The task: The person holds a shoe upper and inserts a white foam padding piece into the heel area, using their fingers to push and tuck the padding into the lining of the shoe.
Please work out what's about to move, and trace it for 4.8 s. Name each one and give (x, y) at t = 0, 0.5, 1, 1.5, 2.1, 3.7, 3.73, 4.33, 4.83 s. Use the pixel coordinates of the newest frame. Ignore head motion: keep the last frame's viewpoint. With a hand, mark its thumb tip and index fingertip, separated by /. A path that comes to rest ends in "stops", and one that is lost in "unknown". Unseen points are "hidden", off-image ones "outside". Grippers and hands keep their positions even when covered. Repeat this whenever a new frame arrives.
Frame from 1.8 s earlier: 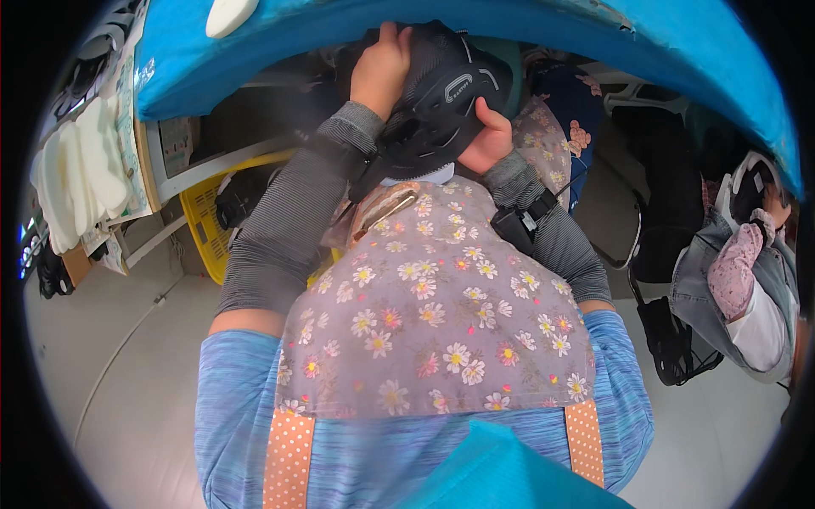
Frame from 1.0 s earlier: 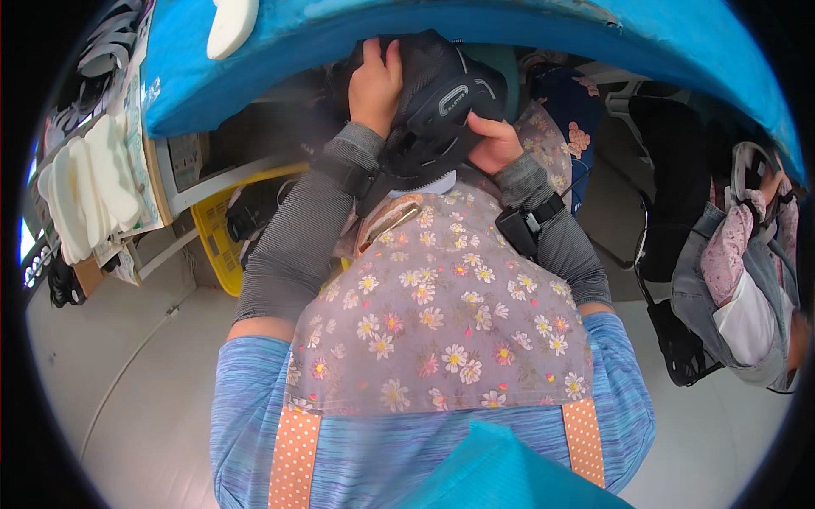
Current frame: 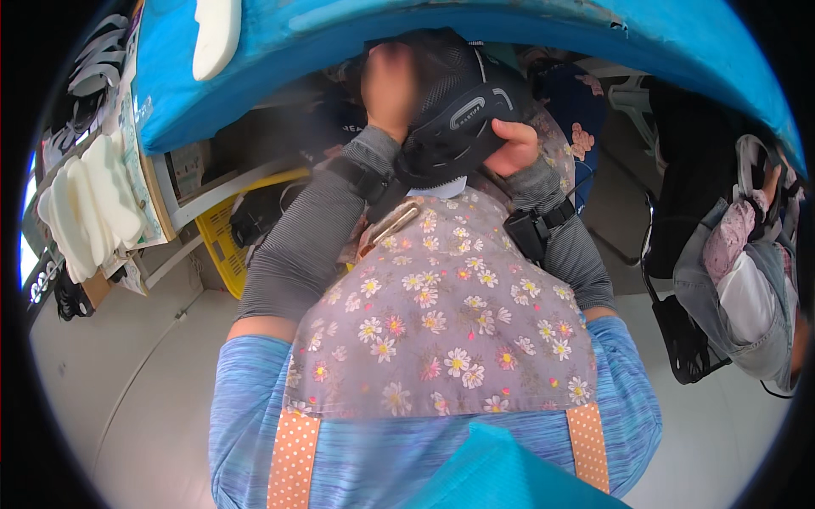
dark navy shoe upper with mesh lining: (446, 108) (446, 105) (448, 103) (441, 104) (441, 101) (675, 148) (667, 147) (584, 192) (579, 185)
left hand: (415, 60)/(401, 46) (412, 42)/(391, 35) (413, 40)/(397, 35) (411, 36)/(391, 31) (406, 38)/(390, 32) (640, 11)/outside (640, 21)/outside (627, 67)/(596, 46) (577, 63)/(554, 49)
right hand: (500, 118)/(467, 106) (509, 121)/(470, 98) (507, 111)/(465, 94) (501, 98)/(466, 84) (497, 93)/(461, 79) (680, 256)/(660, 184) (671, 254)/(650, 183) (545, 231)/(528, 179) (537, 220)/(520, 180)

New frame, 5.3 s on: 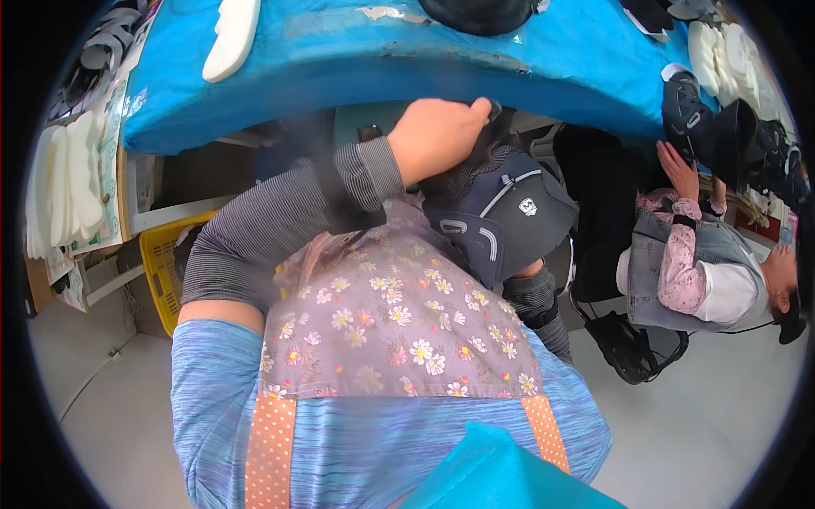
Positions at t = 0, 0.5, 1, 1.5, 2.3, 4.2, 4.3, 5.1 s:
dark navy shoe upper with mesh lining: (499, 204) (505, 204) (503, 202) (500, 207) (516, 201) (545, 169) (543, 170) (463, 210)
left hand: (484, 126)/(470, 118) (509, 114)/(490, 110) (506, 116)/(487, 112) (510, 118)/(492, 112) (501, 163)/(505, 145) (476, 234)/(498, 207) (470, 238)/(491, 212) (420, 271)/(422, 233)
right hand: (490, 233)/(485, 196) (469, 246)/(465, 211) (470, 224)/(469, 191) (448, 246)/(434, 218) (463, 225)/(458, 192) unknown

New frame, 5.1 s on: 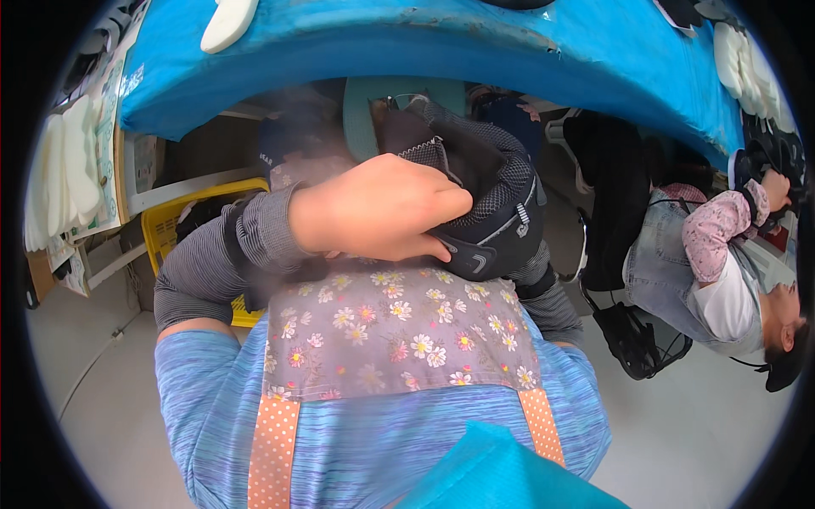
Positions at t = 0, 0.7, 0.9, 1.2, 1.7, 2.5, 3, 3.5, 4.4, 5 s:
dark navy shoe upper with mesh lining: (486, 191) (526, 217) (528, 193) (528, 228) (523, 242) (513, 207) (496, 185) (518, 168) (496, 187) (487, 131)
left hand: (436, 255)/(441, 213) (479, 273)/(490, 228) (477, 266)/(481, 219) (481, 269)/(493, 224) (492, 269)/(499, 225) (479, 256)/(482, 212) (461, 255)/(477, 191) (439, 242)/(454, 206) (459, 79)/(491, 112) (473, 8)/(454, 27)

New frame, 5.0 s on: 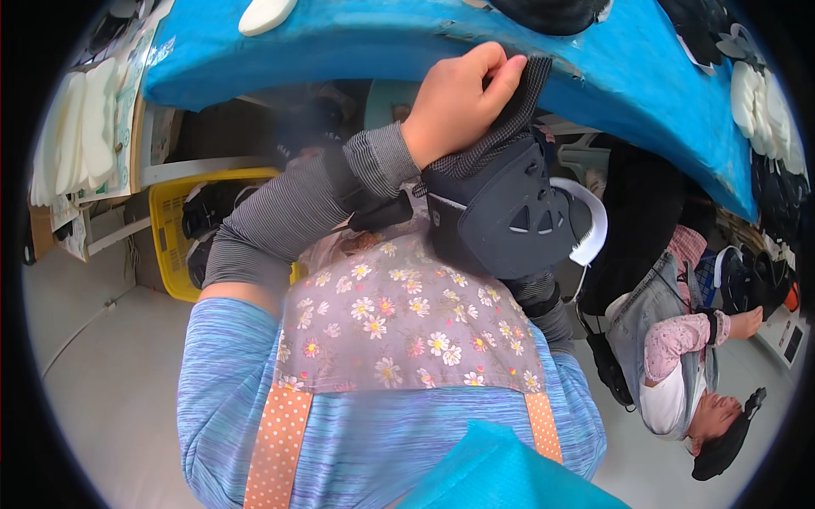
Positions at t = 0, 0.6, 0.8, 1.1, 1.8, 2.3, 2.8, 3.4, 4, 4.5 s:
dark navy shoe upper with mesh lining: (507, 191) (481, 209) (483, 212) (492, 222) (495, 242) (494, 233) (502, 243) (509, 267) (512, 265) (513, 253)
left hand: (521, 69)/(498, 81) (506, 124)/(479, 128) (504, 143)/(479, 135) (477, 161)/(454, 154) (480, 180)/(475, 161) (477, 156)/(471, 150) (494, 165)/(495, 153) (481, 279)/(482, 242) (472, 293)/(483, 260) (479, 300)/(494, 261)

